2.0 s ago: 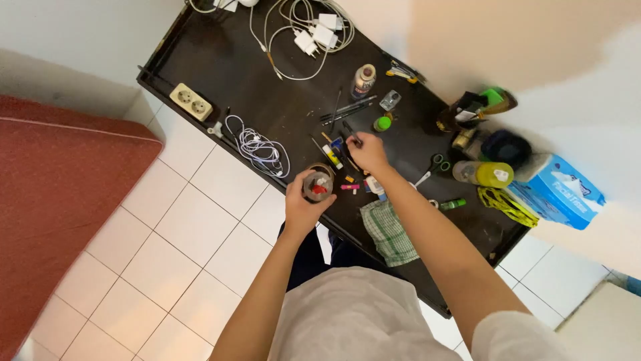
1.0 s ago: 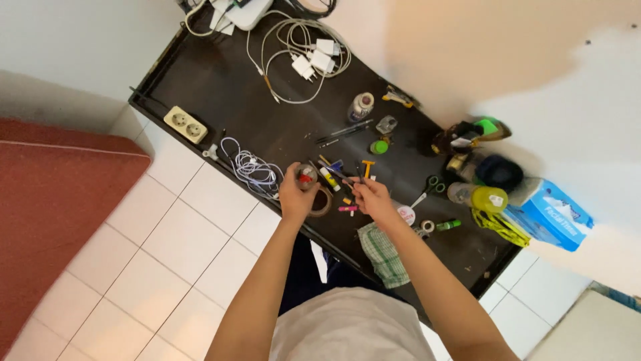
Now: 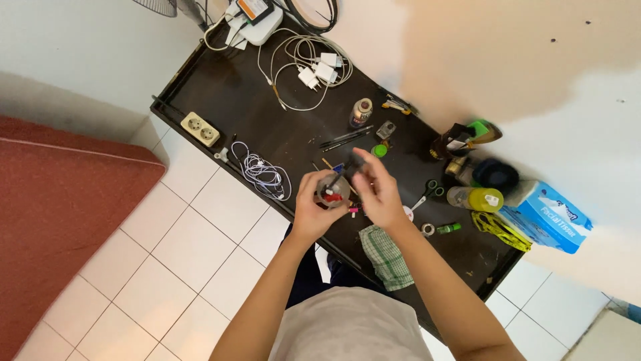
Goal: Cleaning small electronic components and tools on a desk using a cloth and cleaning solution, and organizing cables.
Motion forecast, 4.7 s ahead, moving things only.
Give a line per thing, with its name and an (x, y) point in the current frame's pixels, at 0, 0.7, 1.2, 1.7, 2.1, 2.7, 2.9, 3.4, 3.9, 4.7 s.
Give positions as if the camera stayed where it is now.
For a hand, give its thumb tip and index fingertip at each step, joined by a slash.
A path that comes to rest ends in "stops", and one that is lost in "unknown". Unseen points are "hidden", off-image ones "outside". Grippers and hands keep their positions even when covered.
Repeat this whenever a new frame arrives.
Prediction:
clear plastic cup: (333, 192) (352, 198) (353, 200) (327, 192) (295, 194) (286, 192) (297, 192) (326, 197) (324, 200) (295, 199)
black pen: (343, 172) (368, 182) (369, 174) (327, 179) (293, 179) (282, 176) (294, 176) (325, 183) (321, 187) (290, 182)
pair of black pens: (344, 138) (344, 138) (344, 138) (344, 138) (342, 137) (332, 156) (345, 154) (371, 164) (333, 181) (295, 181)
left hand: (346, 202)/(334, 171) (377, 213)/(359, 183) (372, 217)/(357, 185) (348, 204)/(323, 176) (314, 203)/(289, 181) (305, 200)/(281, 179) (316, 200)/(294, 177) (344, 208)/(324, 179) (342, 213)/(322, 184) (312, 208)/(290, 185)
right hand: (360, 176)/(359, 152) (358, 187)/(359, 191) (355, 181)/(382, 187) (373, 150)/(366, 158) (331, 155)/(327, 146) (332, 161)/(331, 157) (335, 150)/(334, 146) (369, 167)/(368, 160) (341, 189)/(339, 172) (344, 165)/(343, 163)

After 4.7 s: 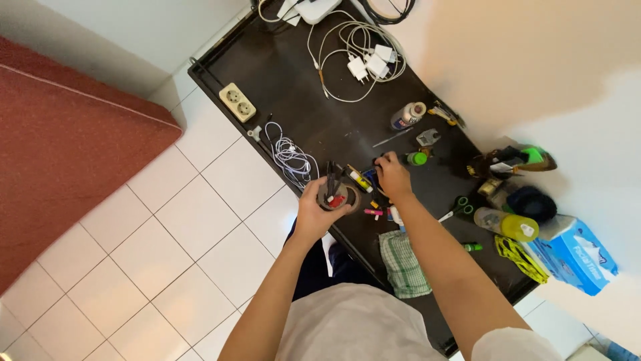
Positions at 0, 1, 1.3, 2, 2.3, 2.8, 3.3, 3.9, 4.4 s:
clear plastic cup: (333, 197) (345, 201) (353, 202) (380, 219) (376, 219) (347, 202) (346, 195) (362, 201) (378, 223)
black pen: (330, 178) (344, 184) (351, 184) hidden hidden hidden hidden hidden hidden
pair of black pens: (337, 178) (350, 185) (360, 186) hidden hidden hidden hidden hidden hidden
black pencil: (379, 187) (380, 175) (423, 195) (476, 249) (467, 248) (382, 193) (379, 176) (426, 203) (482, 270)
clear gray pen: (392, 137) (392, 137) (392, 137) (392, 137) (392, 137) (392, 137) (396, 155) (423, 179) (441, 222)
left hand: (349, 209)/(329, 181) (362, 213)/(342, 184) (369, 214)/(349, 184) (397, 232)/(384, 199) (393, 232)/(380, 198) (366, 215)/(342, 187) (365, 206)/(343, 177) (383, 210)/(359, 181) (403, 237)/(376, 202)
right hand: (378, 167)/(378, 165) (381, 172)/(381, 170) (410, 172)/(409, 169) (396, 212)/(430, 181) (394, 212)/(435, 172) (388, 164)/(384, 149) (378, 166)/(372, 160) (459, 167)/(454, 164) (445, 210)/(441, 195)

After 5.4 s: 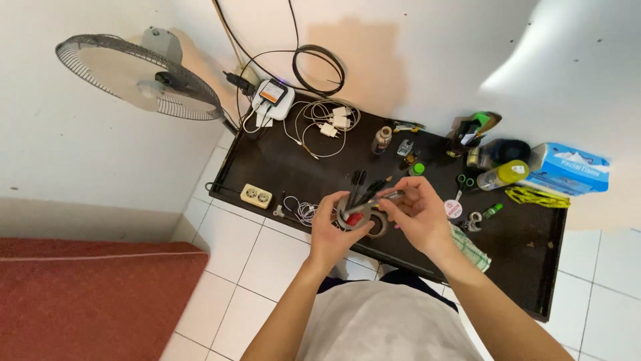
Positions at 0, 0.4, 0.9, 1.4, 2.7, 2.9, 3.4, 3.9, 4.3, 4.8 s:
clear plastic cup: (352, 214) (336, 214) (345, 204) (368, 187) (356, 203) (366, 193) (379, 189) (375, 199) (373, 205) (361, 209)
black pencil: (377, 188) (375, 179) (373, 169) (371, 161) (349, 182) (361, 169) (378, 160) (377, 168) (369, 178) (356, 189)
clear gray pen: (375, 202) (323, 197) (339, 178) (372, 159) (358, 170) (370, 159) (389, 150) (380, 165) hidden hidden
slim dark pen: hidden hidden hidden hidden (379, 177) (391, 172) (398, 174) (403, 166) (373, 190) hidden
left hand: (373, 224)/(347, 195) (356, 227)/(336, 194) (365, 218)/(345, 188) (386, 199)/(366, 175) (376, 206)/(350, 195) (385, 197)/(360, 183) (399, 196)/(373, 175) (394, 206)/(369, 184) (395, 212)/(370, 191) (376, 214)/(356, 199)
right hand: (383, 204)/(395, 190) (342, 193)/(345, 180) (367, 176)/(363, 145) (385, 161)/(378, 151) (379, 182)/(375, 180) (403, 172)/(396, 171) (418, 177)/(408, 168) (403, 163)/(412, 147) (374, 189)/(375, 176) (399, 208)/(394, 200)

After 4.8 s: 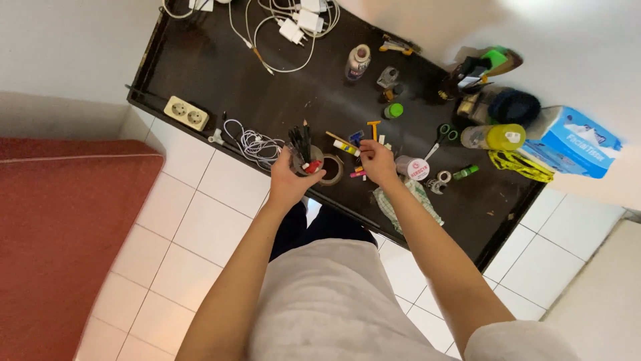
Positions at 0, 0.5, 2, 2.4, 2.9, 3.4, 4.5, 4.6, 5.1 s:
clear plastic cup: (307, 161) (298, 175) (330, 161) (345, 163) (351, 151) (356, 131) (360, 125) stops
black pencil: (306, 134) (295, 150) (334, 132) hidden hidden hidden hidden hidden hidden
light wooden pencil: (340, 139) (338, 151) (413, 135) (383, 154) (386, 112) (395, 89) (395, 78) (396, 79) (393, 72)
left hand: (324, 170)/(304, 146) (316, 185)/(295, 160) (347, 172)/(328, 147) (361, 174)/(345, 144) (370, 162)/(355, 133) (378, 144)/(358, 118) (380, 137)/(358, 112) stops
right hand: (365, 153)/(362, 142) (350, 155)/(353, 148) (425, 121)/(412, 120) (367, 145)/(367, 147) (369, 138)/(369, 122) (408, 79)/(405, 67) (415, 51)/(410, 55) (413, 51)/(407, 59) (406, 58)/(406, 45)

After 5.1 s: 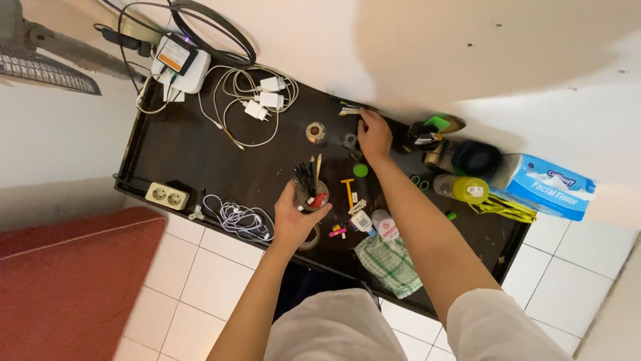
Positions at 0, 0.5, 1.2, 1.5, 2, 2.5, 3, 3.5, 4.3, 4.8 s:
clear plastic cup: (311, 197) (317, 191) (308, 196) (314, 203) (305, 207) (297, 213) (300, 220) (272, 239) (254, 251) (265, 255)
light wooden pencil: (317, 168) (327, 162) (314, 161) (314, 165) (316, 172) (317, 180) (320, 185) (280, 214) (257, 225) (274, 225)
bunch of yellow and white razors: (354, 110) (352, 128) (345, 178) (313, 206) (296, 198) (285, 199) (288, 205) (255, 230) (234, 245) (245, 246)
blue razor: (309, 205) (309, 205) (309, 205) (309, 205) (309, 205) (309, 205) (309, 205) (309, 205) (304, 203) (254, 280)
yellow razor: (349, 191) (349, 191) hidden hidden hidden hidden hidden (340, 203) (332, 203) (332, 203)
left hand: (331, 207)/(310, 184) (337, 201)/(316, 176) (329, 202)/(306, 183) (329, 206)/(311, 187) (322, 214)/(292, 178) (320, 219)/(283, 180) (323, 225)/(289, 192) (293, 246)/(256, 218) (276, 257)/(236, 232) (287, 258)/(240, 232)
right hand: (362, 119)/(361, 107) (359, 136)/(361, 131) (330, 190)/(335, 180) (308, 215)/(306, 203) (309, 204)/(308, 201) (311, 197)/(324, 177) (309, 198)/(319, 211) (344, 199)/(337, 188) (313, 205)/(313, 200) (272, 263)/(266, 254)

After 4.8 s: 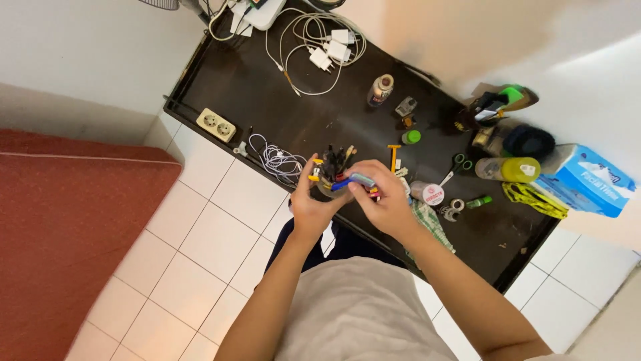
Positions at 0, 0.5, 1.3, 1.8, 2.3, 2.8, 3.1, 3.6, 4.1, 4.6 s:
clear plastic cup: (333, 183) (339, 180) (334, 174) (317, 182) (327, 173) (348, 173) (354, 179) (369, 174) (401, 161) (439, 138)
light wooden pencil: (348, 155) (366, 150) (351, 147) (331, 156) (341, 147) (372, 144) (378, 147) (401, 141) (443, 131) hidden
bunch of yellow and white razors: (317, 170) (333, 165) (321, 158) (305, 168) (314, 159) (338, 156) (348, 160) (360, 158) (398, 143) (441, 121)
blue razor: (353, 182) (343, 185) (320, 176) (304, 184) (312, 174) (335, 173) (341, 179) (361, 173) (398, 154) (439, 125)
yellow razor: (394, 156) (394, 156) (394, 156) (382, 147) (379, 148) (372, 162) (357, 168) (377, 155) (410, 141) (453, 121)
left hand: (352, 191)/(314, 156) (358, 188)/(328, 149) (356, 184)/(322, 149) (346, 190)/(308, 163) (354, 180)/(315, 151) (371, 180)/(338, 145) (373, 189)/(347, 154) (387, 179)/(366, 151) (423, 176)/(405, 140) (455, 148)/(445, 113)
right hand: (350, 183)/(348, 173) (348, 185)/(340, 176) (379, 159)/(377, 157) (379, 162)/(388, 148) (377, 151)/(382, 146) (372, 162)/(368, 157) (367, 171)/(360, 166) (384, 165)/(387, 165) (435, 159)/(433, 148) (453, 140)/(447, 136)

